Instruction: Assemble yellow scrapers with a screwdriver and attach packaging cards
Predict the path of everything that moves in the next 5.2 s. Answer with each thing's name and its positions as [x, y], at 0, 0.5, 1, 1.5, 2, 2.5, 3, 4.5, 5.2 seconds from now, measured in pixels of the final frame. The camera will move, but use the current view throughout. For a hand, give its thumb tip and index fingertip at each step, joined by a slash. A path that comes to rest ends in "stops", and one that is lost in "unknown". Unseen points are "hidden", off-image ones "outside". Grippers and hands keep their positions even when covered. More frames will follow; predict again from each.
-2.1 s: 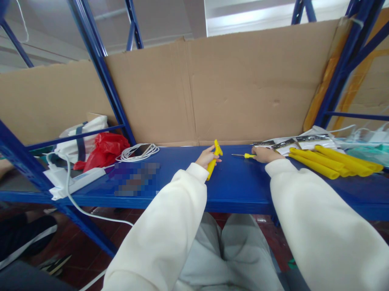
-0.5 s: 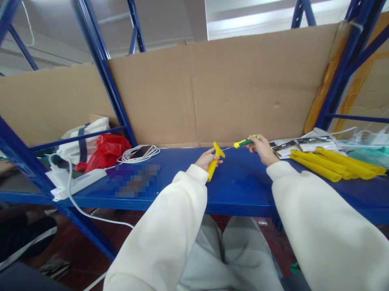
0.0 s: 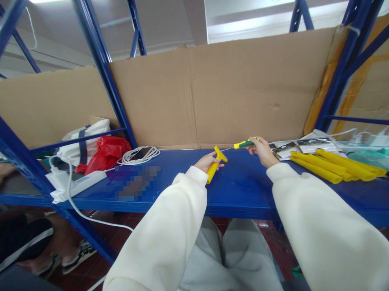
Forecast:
green and yellow screwdriver: [240, 145] [240, 145] [240, 145] [237, 146] [233, 146] stops
left hand: [221, 162]/[218, 150] [222, 161]/[220, 150] [222, 162]/[221, 149] [218, 161]/[216, 150] [216, 161]/[212, 149] stops
right hand: [246, 135]/[250, 140] [246, 135]/[250, 140] [247, 135]/[250, 141] [246, 133]/[244, 143] [244, 137]/[245, 143] [244, 137]/[242, 141] [244, 138]/[247, 143] stops

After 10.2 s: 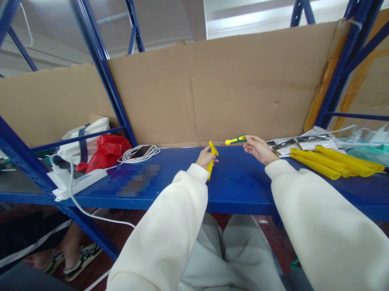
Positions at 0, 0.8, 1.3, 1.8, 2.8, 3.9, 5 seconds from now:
green and yellow screwdriver: [232, 141] [231, 142] [233, 142] [235, 142] [241, 146] [243, 152] [246, 156]
right hand: [243, 135]/[245, 139] [241, 137]/[243, 139] [244, 133]/[246, 140] [241, 137]/[244, 141] [245, 140]/[248, 142] [249, 146]/[250, 149] [255, 147]/[256, 149]

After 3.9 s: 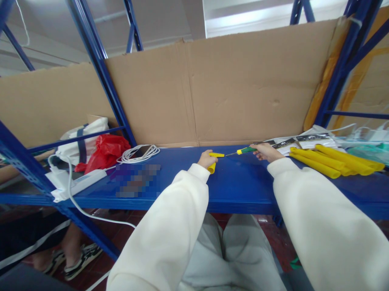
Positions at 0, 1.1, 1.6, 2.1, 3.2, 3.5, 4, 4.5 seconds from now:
yellow plastic scraper: [213, 162] [214, 164] [214, 163] [214, 163] [214, 163] [214, 164] [208, 156] [202, 155]
black and white packaging card: hidden hidden hidden [246, 149] [241, 148] [243, 143] [236, 139] [229, 145]
left hand: [217, 161]/[212, 150] [212, 158]/[214, 150] [213, 158]/[215, 150] [213, 158]/[215, 150] [214, 156]/[207, 150] [217, 162]/[212, 156] [211, 154]/[210, 151] [201, 147]/[202, 146]
right hand: [249, 146]/[250, 149] [255, 146]/[256, 148] [248, 148]/[248, 149] [240, 147]/[237, 147] [250, 149]/[249, 149] [248, 139]/[248, 139] [236, 145]/[237, 140] [232, 147]/[233, 146]

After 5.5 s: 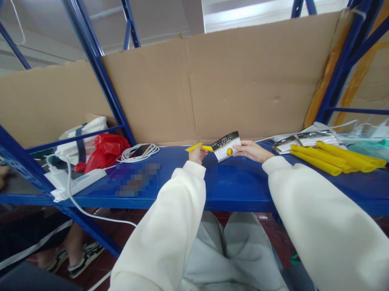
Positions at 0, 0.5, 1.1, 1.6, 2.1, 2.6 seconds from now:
yellow plastic scraper: [208, 149] [210, 149] [222, 154] [235, 157] [236, 162] [228, 159]
black and white packaging card: [227, 146] [227, 143] [223, 147] [225, 144] [224, 144] [225, 139]
left hand: [201, 145]/[202, 144] [203, 145]/[206, 145] [213, 144]/[217, 145] [216, 142]/[222, 145] [214, 141]/[221, 145] [216, 150]/[216, 148]

